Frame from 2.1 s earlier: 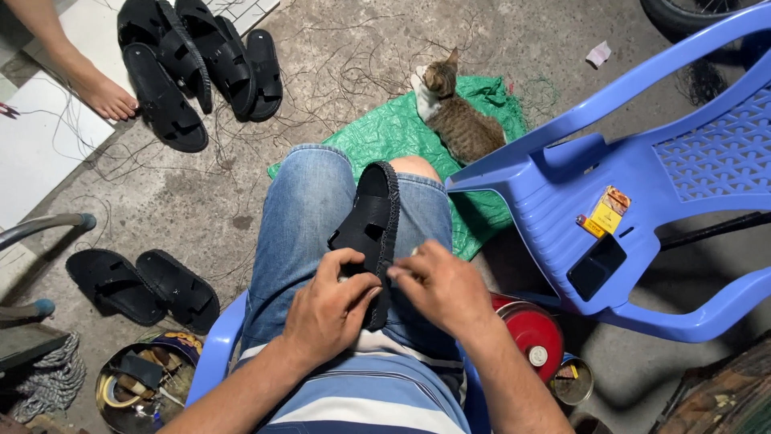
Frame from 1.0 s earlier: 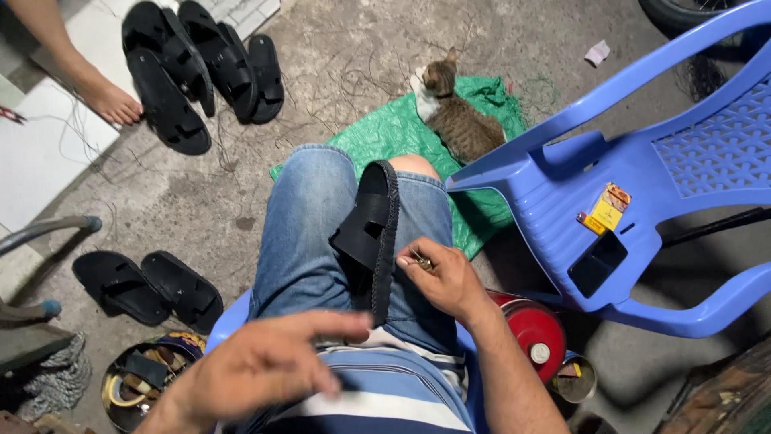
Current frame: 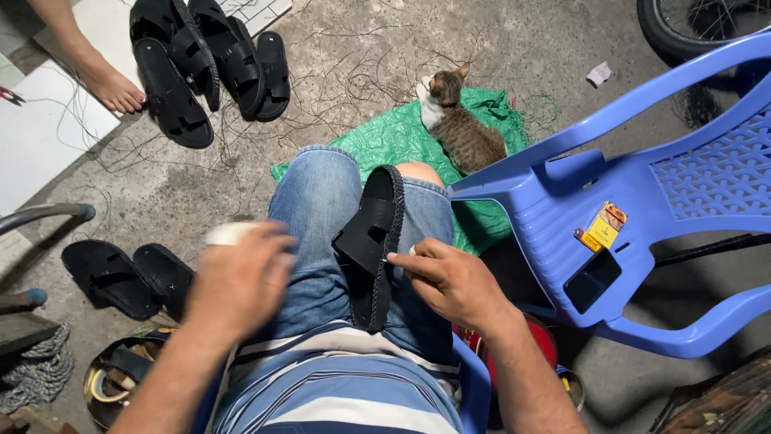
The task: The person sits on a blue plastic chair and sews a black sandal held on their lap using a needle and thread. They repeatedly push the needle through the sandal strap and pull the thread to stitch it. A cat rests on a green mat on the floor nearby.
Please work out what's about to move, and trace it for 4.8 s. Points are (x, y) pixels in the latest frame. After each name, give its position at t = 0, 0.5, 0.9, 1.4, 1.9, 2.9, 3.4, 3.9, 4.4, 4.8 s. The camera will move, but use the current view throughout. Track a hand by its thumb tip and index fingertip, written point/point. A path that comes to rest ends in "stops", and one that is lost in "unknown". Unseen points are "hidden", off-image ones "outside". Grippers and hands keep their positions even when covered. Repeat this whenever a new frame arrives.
sewing awl needle with pale handle: (404, 254) (405, 251) (402, 253) (401, 247) hidden hidden (424, 277) (402, 274) (624, 263) (430, 260)
small whitish lump: (231, 234) (267, 251) (293, 265) (324, 280) (331, 288) hidden hidden (342, 274) hidden hidden
left hand: (282, 262)/(284, 247) (375, 275)/(374, 272) (346, 285)/(351, 280) (350, 273)/(349, 262) (356, 284)/(346, 276) (353, 277)/(349, 273) (386, 270)/(389, 264) (377, 287)/(378, 279) (359, 290)/(358, 276) (348, 352)/(362, 371)
right hand: (413, 274)/(394, 261) (412, 275)/(391, 256) (400, 271)/(387, 262) (401, 270)/(388, 258) (416, 280)/(395, 261) (409, 273)/(393, 258) (435, 286)/(412, 247) (399, 277)/(404, 270) (617, 252)/(615, 243) (411, 259)/(410, 260)

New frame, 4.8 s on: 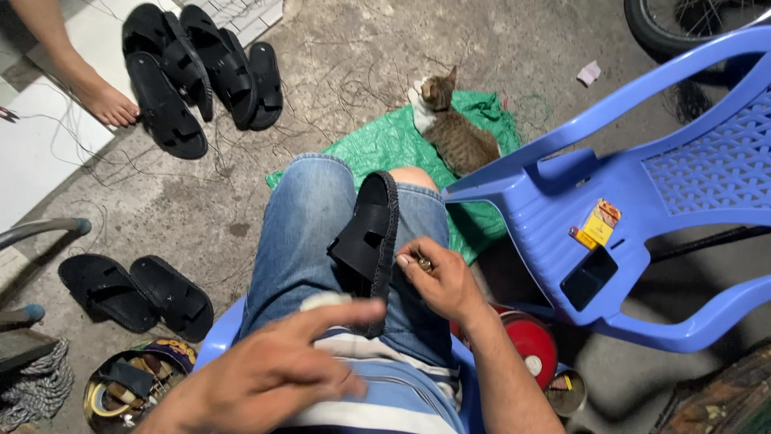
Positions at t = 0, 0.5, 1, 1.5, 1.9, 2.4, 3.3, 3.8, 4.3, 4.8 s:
sewing awl needle with pale handle: (422, 262) (416, 273) (448, 272) (404, 252) (402, 250) (399, 248) hidden hidden hidden (410, 261)
small whitish lump: hidden hidden (117, 278) (338, 286) hidden hidden (319, 289) hidden hidden hidden
left hand: (337, 357)/(353, 376) (353, 289)/(358, 284) (208, 285)/(194, 266) (366, 279)/(362, 274) (374, 279)/(375, 273) (379, 277)/(383, 277) (344, 280)/(338, 272) (358, 281)/(356, 272) (382, 291)/(377, 248) (373, 282)/(377, 275)
right hand: (403, 262)/(402, 263) (392, 267)/(386, 261) (444, 305)/(427, 276) (413, 275)/(386, 257) (407, 280)/(388, 261) (392, 268)/(388, 254) (392, 271)/(382, 257) (392, 273)/(382, 257) (450, 279)/(414, 250) (400, 263)/(406, 273)

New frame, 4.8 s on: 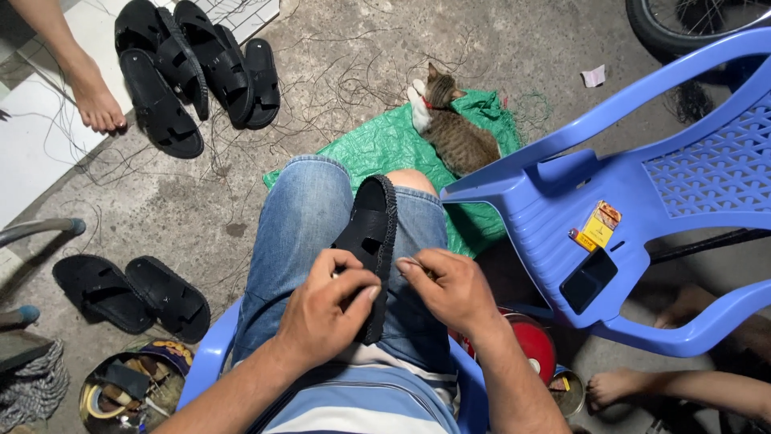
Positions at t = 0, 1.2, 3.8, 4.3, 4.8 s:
black slide sandal: (369, 247) (366, 256) (369, 205) (368, 238) (364, 267)
sewing awl needle with pale handle: (410, 266) (425, 275) hidden hidden hidden
left hand: (371, 289)/(375, 281) (311, 367)/(309, 389) unknown
right hand: (399, 268)/(405, 278) (402, 277)/(403, 276) (373, 198)/(374, 177) (381, 213)/(379, 188) (382, 214)/(381, 190)

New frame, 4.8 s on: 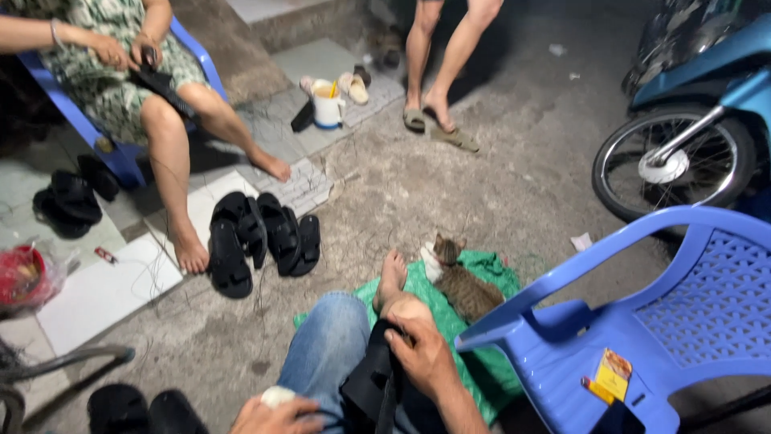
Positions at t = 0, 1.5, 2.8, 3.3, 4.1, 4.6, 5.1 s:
small whitish lump: (278, 395) hidden hidden (328, 409) hidden hidden hidden
left hand: (312, 431)/(326, 422) (372, 393)/(371, 396) outside (348, 404)/(348, 397) (357, 408)/(343, 414) (357, 409)/(350, 416) (348, 412)/(368, 384)
right hand: (390, 335)/(390, 317) (408, 396)/(383, 377) (398, 392)/(389, 382) (391, 393)/(383, 380) (389, 392)/(383, 379) (388, 392)/(383, 385) (443, 381)/(413, 356)

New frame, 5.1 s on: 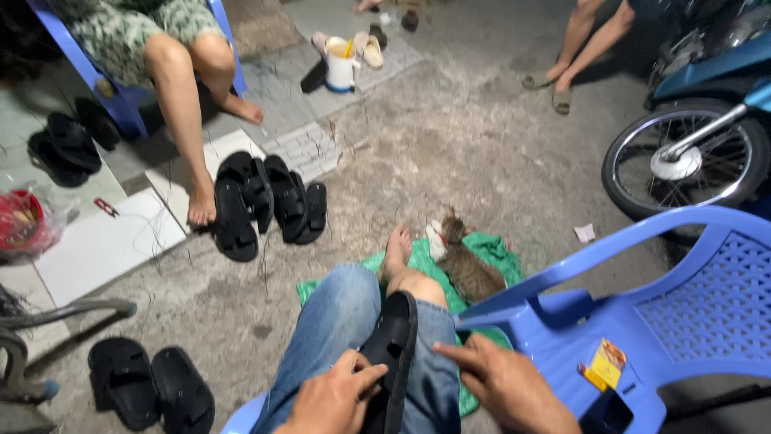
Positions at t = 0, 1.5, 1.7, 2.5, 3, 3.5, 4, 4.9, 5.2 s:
sewing awl needle with pale handle: hidden (702, 401) (550, 383) (441, 377) (443, 391) (436, 374) (429, 358) (420, 359) (421, 360)
small whitish lump: hidden hidden hidden hidden hidden (302, 350) (364, 386) hidden hidden
left hand: (370, 392)/(390, 366) (394, 399)/(396, 392) (375, 390)/(375, 375) (378, 396)/(374, 389) (360, 406)/(374, 400) (340, 385)/(341, 358) (392, 379)/(388, 377) (400, 383)/(395, 399) (374, 395)/(377, 395)
right hand: (466, 370)/(436, 343) (723, 368)/(728, 376) (526, 373)/(531, 363) (425, 367)/(420, 364) (424, 386)/(419, 383) (477, 393)/(466, 365) (432, 377)/(413, 361) (413, 378)/(409, 361) (414, 378)/(407, 362)

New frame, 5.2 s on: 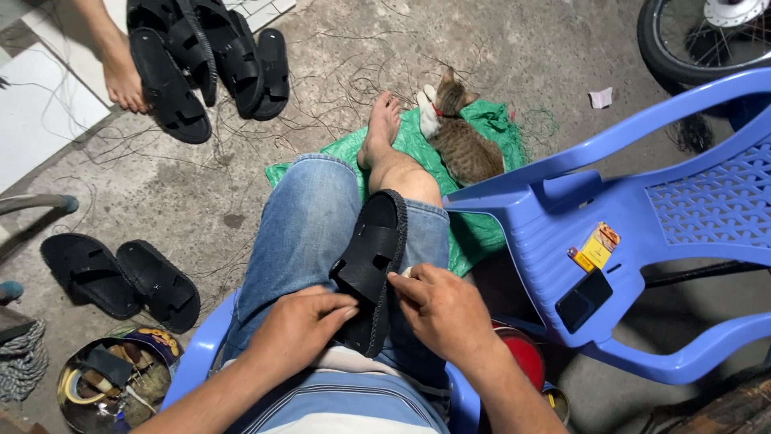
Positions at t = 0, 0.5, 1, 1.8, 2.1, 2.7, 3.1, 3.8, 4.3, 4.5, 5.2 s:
sewing awl needle with pale handle: (406, 272) (405, 270) (405, 270) (440, 306) (456, 321) (442, 300) (627, 296) (429, 286) (424, 296) (424, 294) (383, 274)
left hand: (350, 311)/(355, 308) (351, 303)/(358, 299) (362, 299)/(349, 305) (374, 316)/(372, 278) (391, 300)/(394, 291) (373, 319)/(374, 307) (363, 322)/(364, 310) outside (347, 317)/(358, 319) (345, 321)/(359, 319) (278, 276)/(291, 277)
right hand: (397, 293)/(389, 275) (402, 289)/(390, 275) (398, 290)/(390, 274) (467, 304)/(435, 275) (441, 326)/(421, 284) (423, 298)/(430, 301) (609, 288)/(605, 283) (410, 287)/(410, 288) (400, 288)/(399, 288) (399, 290)/(399, 292) (382, 288)/(390, 286)

